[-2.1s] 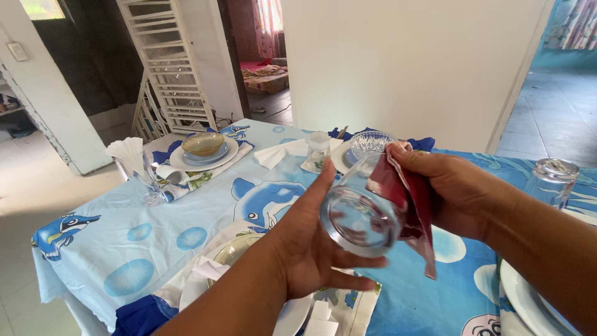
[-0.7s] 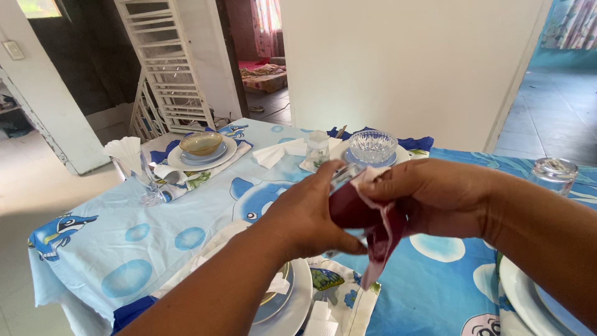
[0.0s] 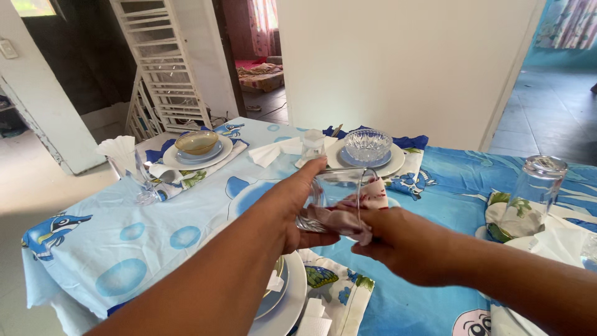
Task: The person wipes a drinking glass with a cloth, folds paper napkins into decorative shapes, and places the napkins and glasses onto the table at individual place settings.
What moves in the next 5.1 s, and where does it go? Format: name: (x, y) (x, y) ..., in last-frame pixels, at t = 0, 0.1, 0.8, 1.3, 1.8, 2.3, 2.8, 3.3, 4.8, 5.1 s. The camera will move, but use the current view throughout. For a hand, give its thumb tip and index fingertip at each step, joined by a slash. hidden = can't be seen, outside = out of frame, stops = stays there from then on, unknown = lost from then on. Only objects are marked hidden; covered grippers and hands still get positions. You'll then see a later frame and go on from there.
clear drinking glass: (334, 200) (328, 202) (350, 221) (343, 218) (346, 237) (358, 243) (327, 233) (351, 252) (317, 231) (336, 196)
red and white cloth: (354, 213) (358, 231) (368, 231) (364, 213) (352, 181) (375, 187) (414, 184) (365, 211) (324, 188) (374, 216)
left hand: (321, 158)/(327, 196) (317, 158)/(323, 188) (325, 158)/(322, 197) (308, 150)/(346, 196) (382, 244)/(307, 166) (390, 251)/(300, 171) (356, 226)/(268, 184) (386, 254)/(327, 174) (310, 121)/(370, 163) (318, 128)/(331, 173)
right hand: (353, 249)/(335, 227) (359, 228)/(345, 223) (348, 169)/(339, 200) (367, 165)/(342, 186) (353, 173)/(360, 222) (405, 145)/(372, 169) (435, 157)/(415, 167) (350, 185)/(358, 161) (345, 151)/(342, 162) (368, 182)/(340, 189)

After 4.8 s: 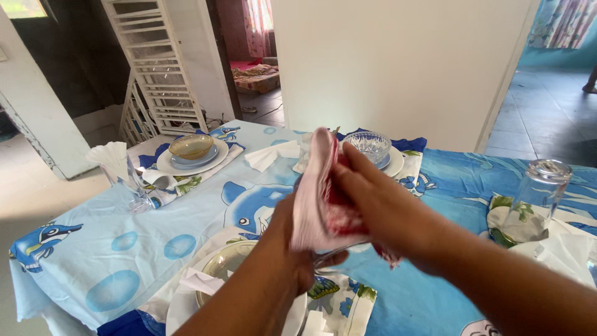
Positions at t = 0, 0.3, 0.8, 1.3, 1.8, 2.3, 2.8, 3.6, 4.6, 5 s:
clear drinking glass: (322, 245) (341, 206) (334, 213) (356, 174) (360, 185) (332, 169) (335, 171) (339, 174) (325, 163) (334, 163)
red and white cloth: (328, 198) (380, 227) (347, 200) (366, 211) (368, 203) (400, 211) (333, 168) (397, 234) (320, 165) (313, 166)
left hand: (315, 130)/(377, 173) (323, 137)/(335, 181) (311, 148)/(338, 182) (316, 120)/(330, 151) (324, 121)/(320, 153) (300, 120)/(265, 163) (312, 140)/(282, 169) (301, 114)/(276, 154) (281, 105)/(299, 127) (293, 101)/(315, 129)
right hand: (351, 160)/(347, 170) (374, 192)/(345, 199) (363, 205)/(348, 165) (368, 183)/(363, 176) (370, 183)/(365, 175) (401, 176)/(392, 170) (333, 191)/(326, 144) (384, 210)/(395, 200) (338, 240)/(297, 189) (333, 234)/(320, 176)

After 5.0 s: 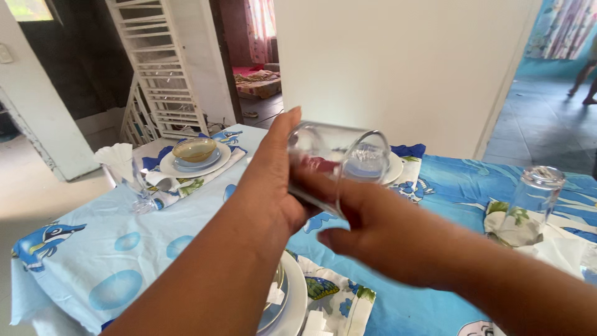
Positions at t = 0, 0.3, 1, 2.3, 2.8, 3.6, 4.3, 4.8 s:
clear drinking glass: (336, 166) (346, 154) (331, 199) (342, 224) (355, 220) (357, 220) (327, 217) (346, 222)
red and white cloth: (315, 168) (347, 170) (364, 195) (386, 272) (374, 182) (414, 221) (312, 182) (395, 211)
left hand: (297, 104)/(317, 133) (297, 121)/(323, 160) (301, 142)/(324, 173) (318, 153)/(328, 203) (352, 178)/(372, 203) (387, 215)/(334, 209) (294, 154)/(310, 197) (355, 192)/(361, 207)
right hand: (334, 235)/(322, 178) (353, 158)/(344, 129) (352, 178)/(347, 185) (355, 179)/(346, 205) (362, 126)/(339, 165) (329, 151)/(348, 184) (339, 176)/(336, 163) (346, 138)/(357, 193)

